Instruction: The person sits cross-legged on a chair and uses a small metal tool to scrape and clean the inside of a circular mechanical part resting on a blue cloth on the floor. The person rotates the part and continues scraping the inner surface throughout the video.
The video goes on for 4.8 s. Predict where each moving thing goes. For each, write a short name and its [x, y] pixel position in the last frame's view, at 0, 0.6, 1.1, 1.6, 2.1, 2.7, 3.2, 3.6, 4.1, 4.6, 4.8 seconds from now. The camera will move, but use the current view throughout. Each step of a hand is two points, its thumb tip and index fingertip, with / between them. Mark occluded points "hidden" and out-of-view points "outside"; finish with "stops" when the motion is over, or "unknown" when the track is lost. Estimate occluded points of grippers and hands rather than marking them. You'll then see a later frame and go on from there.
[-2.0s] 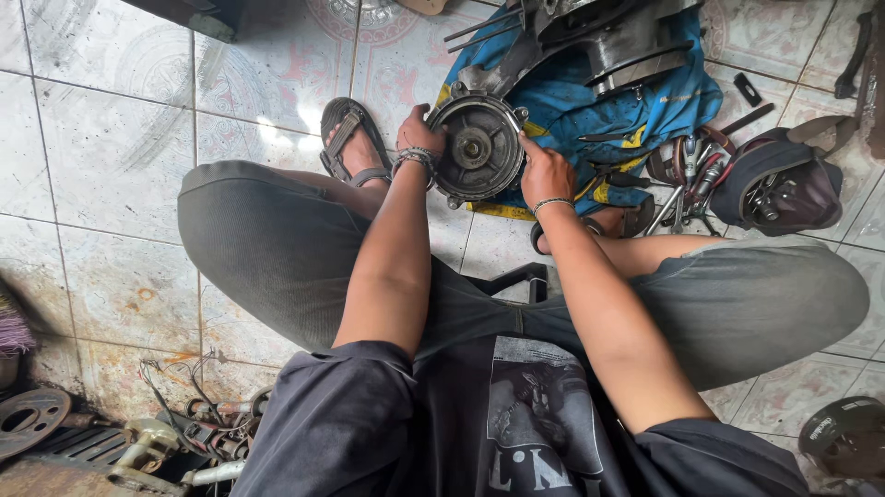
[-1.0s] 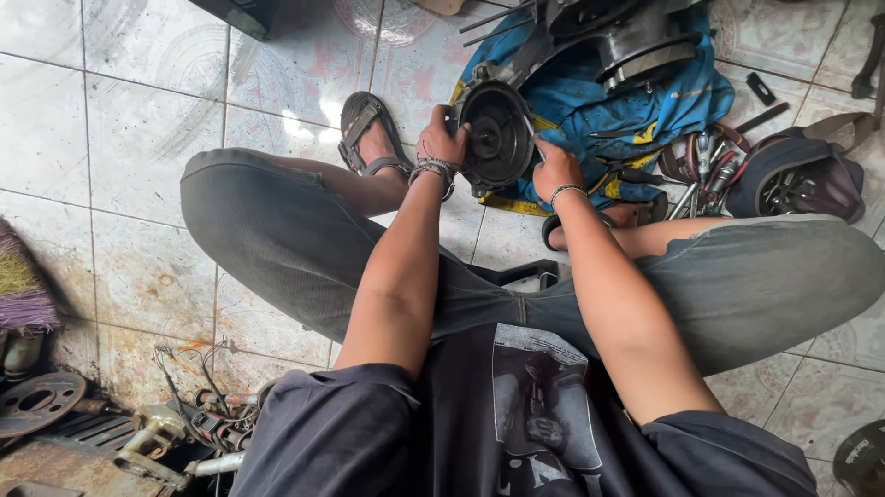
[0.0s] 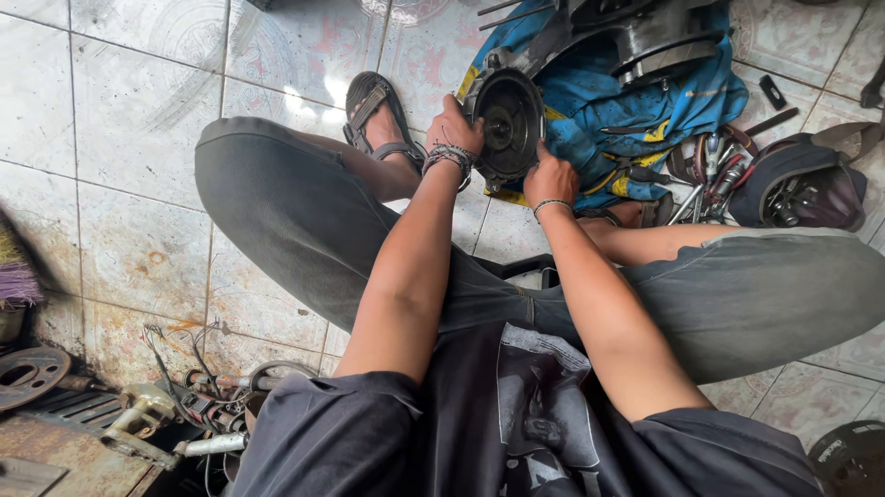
left hand: [480, 117]/[459, 112] [483, 118]/[463, 110] [485, 121]/[466, 111] [485, 126]/[466, 117] [483, 126]/[465, 120] stops

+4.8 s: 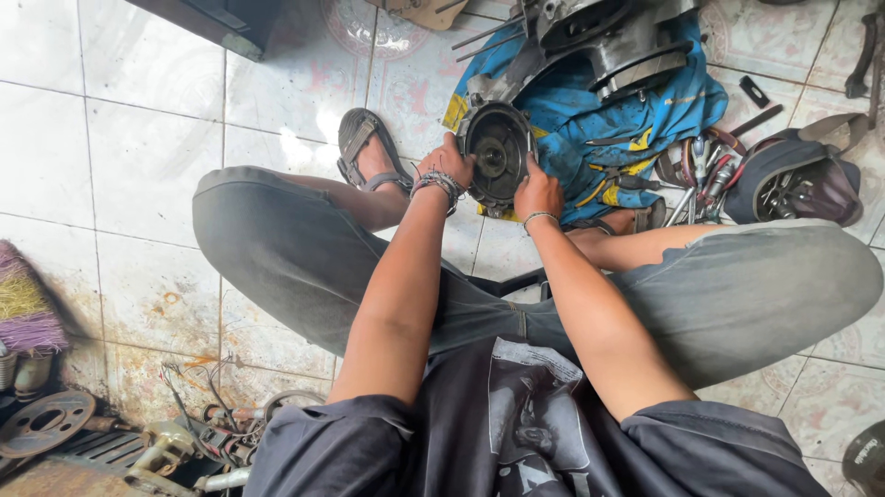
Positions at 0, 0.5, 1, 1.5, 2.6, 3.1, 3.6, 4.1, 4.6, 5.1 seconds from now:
thin metal scraping tool: [531, 145] [528, 138] [529, 139] [532, 137] [533, 158] [526, 142] [525, 143] [530, 147] [546, 161] [531, 145]
right hand: [529, 178]/[531, 155] [527, 171]/[525, 146] [532, 175]/[528, 150] [540, 170]/[533, 147] [545, 181]/[537, 161] [543, 174]/[534, 150] [538, 180]/[531, 152] [549, 181]/[536, 156] [562, 179]/[555, 163] [547, 185]/[542, 152]

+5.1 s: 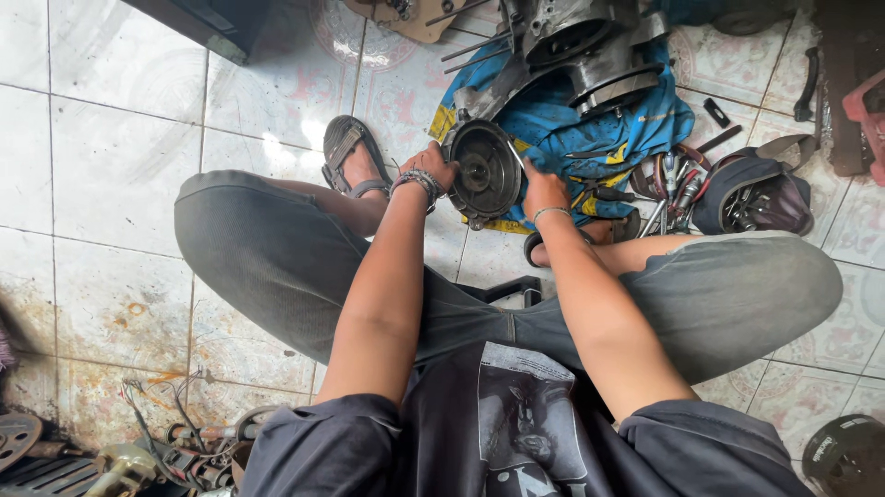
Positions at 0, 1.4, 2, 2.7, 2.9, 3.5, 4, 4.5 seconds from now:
thin metal scraping tool: [516, 155] [509, 144] [514, 148] [518, 147] [521, 149] [504, 138] [507, 142] [516, 147]
right hand: [532, 192]/[526, 161] [523, 170]/[516, 149] [526, 172]/[519, 152] [532, 168]/[524, 151] [534, 172]/[526, 154] [521, 159]/[511, 140] [525, 165]/[515, 147] [535, 165]/[526, 149]

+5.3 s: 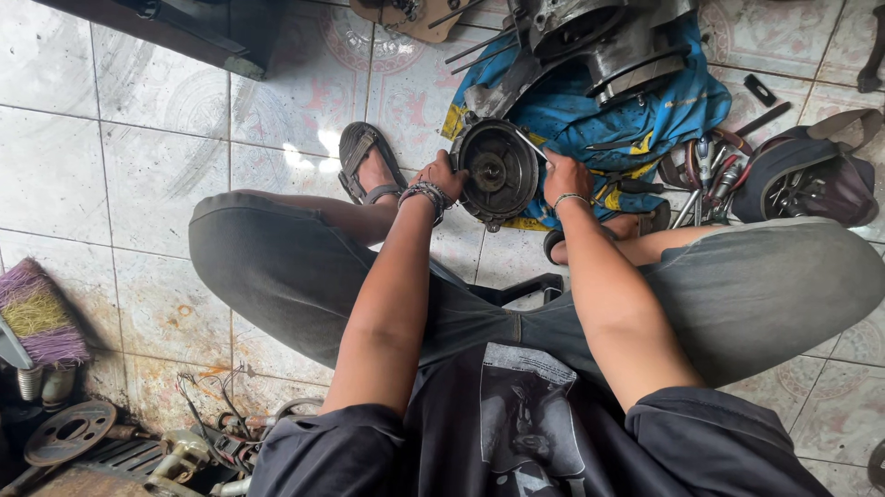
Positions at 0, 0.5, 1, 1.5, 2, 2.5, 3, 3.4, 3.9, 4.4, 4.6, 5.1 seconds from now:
thin metal scraping tool: [532, 148] [521, 147] [527, 147] [530, 150] [533, 153] [523, 141] [526, 145] [548, 152] [544, 166] [523, 145] [537, 151] [532, 144]
left hand: [467, 171]/[447, 167] [469, 172]/[450, 170] [468, 172]/[448, 169] [468, 173]/[448, 168] [469, 172]/[449, 169] [468, 173]/[449, 169] [468, 172]/[448, 169] [460, 172]/[445, 170] [453, 166]/[439, 163] [453, 160]/[442, 157] [454, 157]/[444, 151] [455, 149]/[445, 143]
right hand: [550, 163]/[544, 151] [533, 167]/[528, 153] [538, 161]/[532, 152] [541, 168]/[531, 158] [543, 169]/[540, 161] [535, 157]/[533, 151] [537, 160]/[535, 155] [551, 172]/[543, 172] [556, 180]/[553, 176] [541, 160]/[533, 147] [560, 164]/[548, 152] [555, 160]/[545, 146]

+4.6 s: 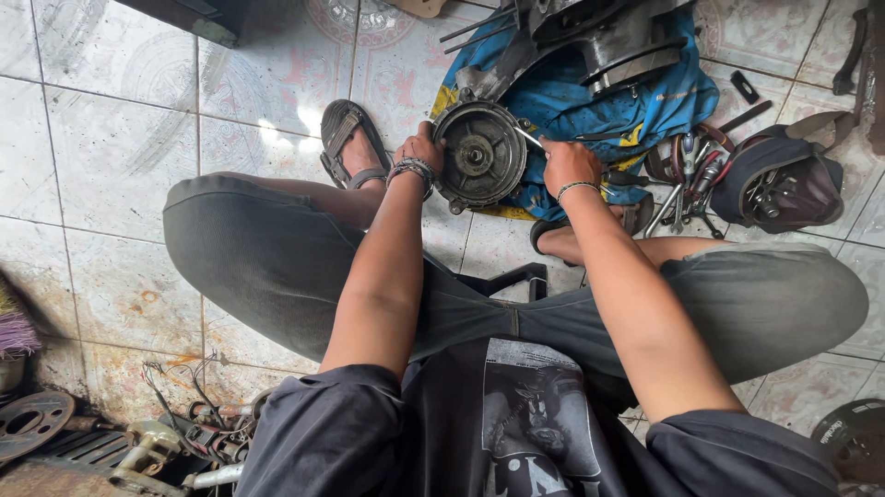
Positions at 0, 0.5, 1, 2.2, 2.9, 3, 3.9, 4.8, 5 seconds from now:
thin metal scraping tool: [530, 138] [525, 131] [529, 130] [524, 131] [525, 134] [524, 129] [521, 123] [525, 127] [515, 116]
left hand: [443, 140]/[431, 134] [444, 132]/[432, 125] [450, 126]/[439, 113] [441, 119]/[429, 129] [438, 108]/[432, 116] [439, 108]/[434, 117] [440, 108]/[434, 115] [443, 101]/[435, 105] [444, 102]/[433, 105]
right hand: [552, 153]/[541, 140] [547, 148]/[537, 134] [550, 143]/[540, 132] [544, 155]/[535, 137] [550, 163]/[537, 138] [550, 158]/[535, 133] [549, 152]/[533, 127] [554, 154]/[538, 129] [544, 142]/[525, 118]

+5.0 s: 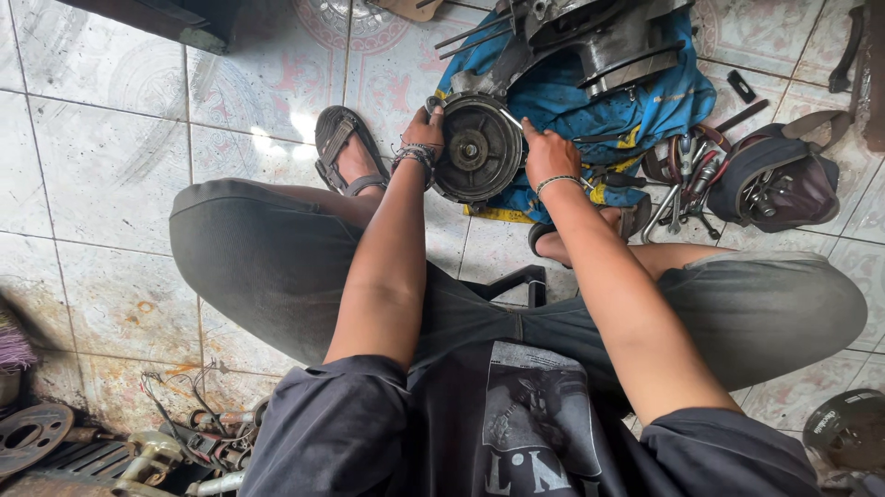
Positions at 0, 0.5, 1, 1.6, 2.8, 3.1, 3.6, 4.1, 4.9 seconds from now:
thin metal scraping tool: [513, 120] [519, 149] [517, 137] [513, 124] [500, 113] [514, 124] [505, 114] [513, 123] [510, 120]
right hand: [543, 146]/[524, 122] [522, 190]/[518, 158] [527, 173]/[516, 148] [536, 156]/[517, 131] [533, 140]/[512, 118] [547, 154]/[521, 129] [543, 143]/[512, 118] [549, 151]/[521, 132] [543, 150]/[518, 129]

